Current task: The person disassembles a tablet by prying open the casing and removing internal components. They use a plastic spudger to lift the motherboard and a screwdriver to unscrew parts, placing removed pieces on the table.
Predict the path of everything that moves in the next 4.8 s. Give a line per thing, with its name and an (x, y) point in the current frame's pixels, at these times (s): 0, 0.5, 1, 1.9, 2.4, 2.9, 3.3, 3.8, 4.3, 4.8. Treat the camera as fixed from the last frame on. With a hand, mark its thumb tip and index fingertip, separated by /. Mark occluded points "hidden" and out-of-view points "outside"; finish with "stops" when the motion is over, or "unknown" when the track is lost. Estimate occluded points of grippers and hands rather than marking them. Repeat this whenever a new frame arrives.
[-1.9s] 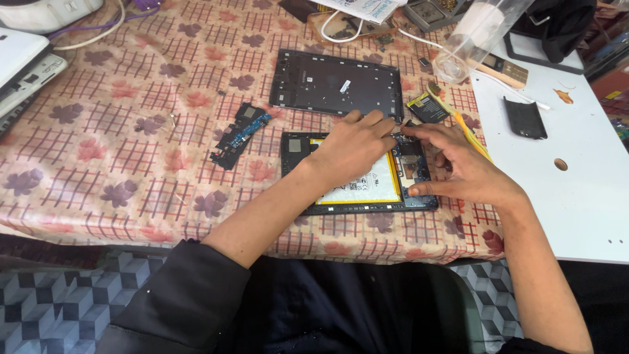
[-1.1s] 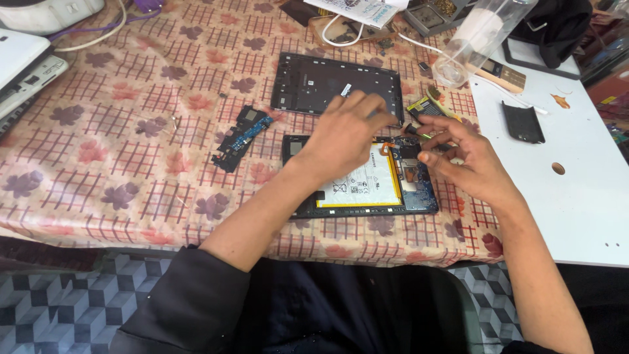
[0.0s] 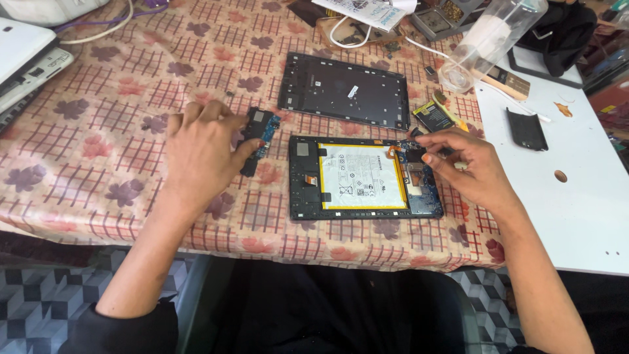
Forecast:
small blue circuit board: (267, 135) (279, 133) (282, 134) (274, 131) (294, 161) (301, 175) (300, 184) stops
black plastic cover strip: (253, 141) (251, 156) (243, 156) (222, 162) stops
left hand: (253, 144)/(240, 126) (274, 140)/(290, 121) (278, 133)/(277, 113) (289, 114)/(281, 78) (297, 117)/(296, 105) (289, 133)/(299, 116) (284, 141)/(302, 122) (285, 152)/(305, 136) (289, 140)/(302, 134) (285, 127)/(297, 120)
right hand: (425, 159)/(420, 142) (399, 156)/(388, 131) (288, 155)/(283, 110) (290, 130)/(292, 95) (299, 160)/(293, 108) (301, 172)/(290, 157) (300, 179)/(293, 162) (304, 175)/(298, 161) (306, 153)/(298, 146) (309, 196)/(302, 188)

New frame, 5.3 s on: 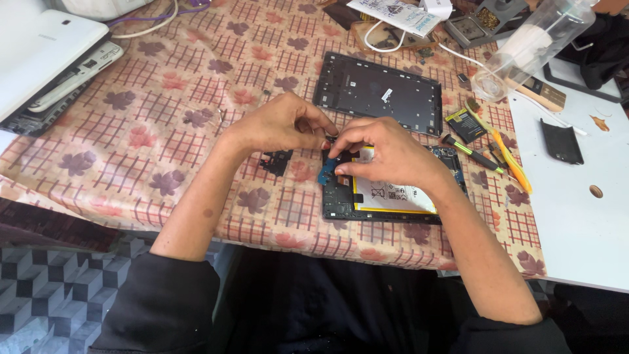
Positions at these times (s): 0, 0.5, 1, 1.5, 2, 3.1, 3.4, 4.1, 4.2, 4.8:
small blue circuit board: (328, 170) (331, 168) (331, 158) (333, 167) (333, 176) (333, 192) stops
left hand: (323, 147)/(333, 131) (318, 168)/(332, 144) (319, 170)/(344, 114) (323, 169)/(348, 124) (320, 162)/(347, 129) (317, 161)/(346, 126) (316, 159)/(345, 127) (313, 157)/(343, 127) (313, 157)/(343, 127) (320, 146)/(349, 127)
right hand: (338, 175)/(335, 158) (335, 181)/(331, 157) (334, 172)/(325, 142) (334, 145)/(331, 129) (329, 150)/(327, 141) (332, 172)/(328, 161) (334, 167)/(327, 160) (334, 172)/(326, 164) (334, 171)/(324, 162) (346, 165)/(333, 154)

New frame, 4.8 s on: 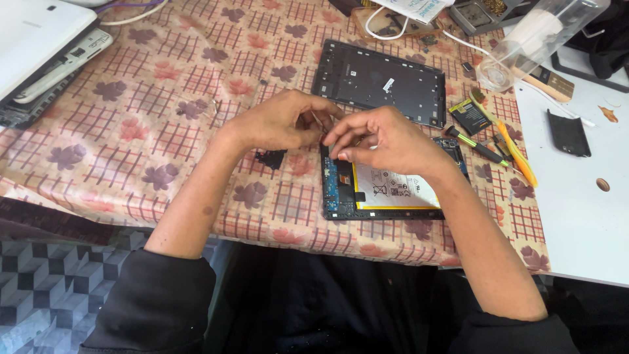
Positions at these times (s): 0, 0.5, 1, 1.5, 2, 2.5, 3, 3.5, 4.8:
small blue circuit board: (331, 184) (333, 185) (339, 185) (339, 185) (330, 180) (332, 181) (330, 187) (324, 189) (344, 189)
black plastic cover strip: (270, 158) (270, 158) (270, 158) (270, 158) (270, 158) (270, 158) (270, 158) (270, 158) (274, 143)
left hand: (318, 137)/(347, 118) (313, 158)/(349, 125) (313, 180)/(346, 131) (316, 186)/(337, 141) (316, 178)/(348, 131) (319, 176)/(351, 131) (317, 166)/(349, 129) (319, 169)/(349, 130) (303, 117)/(299, 97)
right hand: (344, 158)/(330, 146) (359, 159)/(335, 155) (336, 191)/(333, 162) (331, 200)/(332, 146) (349, 196)/(341, 179) (347, 190)/(336, 181) (362, 189)/(343, 183) (375, 188)/(342, 190) (388, 163)/(345, 153)

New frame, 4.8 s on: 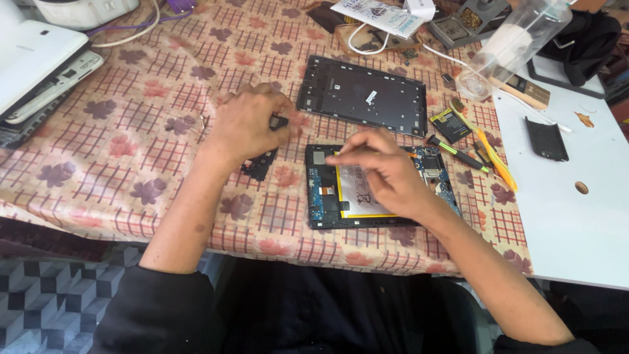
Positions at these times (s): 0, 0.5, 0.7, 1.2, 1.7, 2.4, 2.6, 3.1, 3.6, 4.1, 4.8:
black plastic cover strip: (263, 157) (269, 164) (267, 169) (298, 163) (325, 176) (323, 184) stops
left hand: (292, 131)/(288, 113) (294, 153)/(292, 117) (281, 170)/(295, 122) (307, 129)/(309, 103) (332, 148)/(337, 135) (332, 141)/(339, 135) (336, 145)/(343, 139) (338, 152)/(345, 147) (333, 164)/(347, 154) (317, 183)/(330, 156) (318, 181)/(317, 152)
right hand: (374, 173)/(332, 164) (369, 160)/(347, 149) (368, 161)/(348, 150) (367, 162)/(352, 147) (343, 216)/(327, 176) (342, 206)/(325, 187) (341, 201)/(330, 186) (346, 207)/(330, 199) (357, 208)/(334, 212) (354, 223)/(333, 215) (471, 173)/(453, 135)

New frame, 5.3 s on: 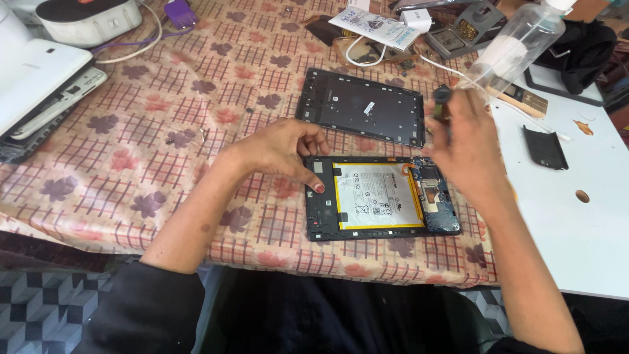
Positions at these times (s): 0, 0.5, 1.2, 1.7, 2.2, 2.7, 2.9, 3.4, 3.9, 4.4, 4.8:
green and black screwdriver: (440, 108) (381, 98) (379, 104) (380, 104) (364, 115) (363, 116) (363, 116) (363, 117) (364, 115) (349, 118) (351, 116)
right hand: (438, 123)/(445, 110) (371, 108)/(373, 92) (369, 113)/(372, 99) (370, 115)/(374, 101) (356, 124)/(359, 99) (356, 124)/(360, 101) (355, 123)/(360, 100) (356, 125)/(360, 102) (357, 124)/(361, 102) (341, 131)/(367, 81) (347, 122)/(376, 83)

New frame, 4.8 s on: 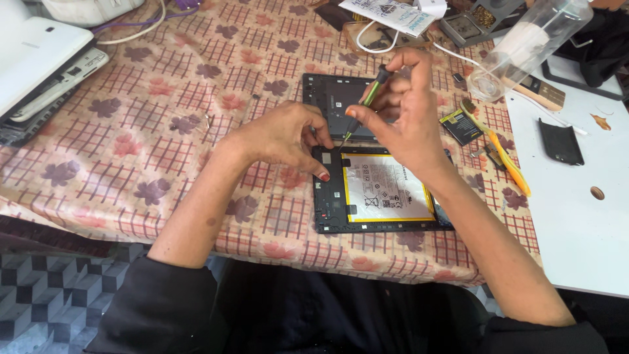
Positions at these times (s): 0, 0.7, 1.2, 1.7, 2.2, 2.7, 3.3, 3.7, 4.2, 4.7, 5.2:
green and black screwdriver: (366, 102) (359, 104) (355, 109) (357, 105) (351, 107) (353, 109) (360, 108) (357, 108) (358, 109) (357, 109) (365, 104)
left hand: (322, 179)/(326, 148) (322, 154)/(324, 148) (324, 143)/(322, 136) (325, 160)/(326, 147) stops
right hand: (359, 110)/(392, 69) (346, 118)/(379, 72) (337, 117)/(372, 76) (350, 116)/(376, 73) (335, 114)/(367, 72) (354, 121)/(368, 79) (349, 114)/(379, 79) (339, 114)/(372, 76) (348, 109)/(377, 79) (353, 122)/(376, 81) (345, 123)/(384, 73)

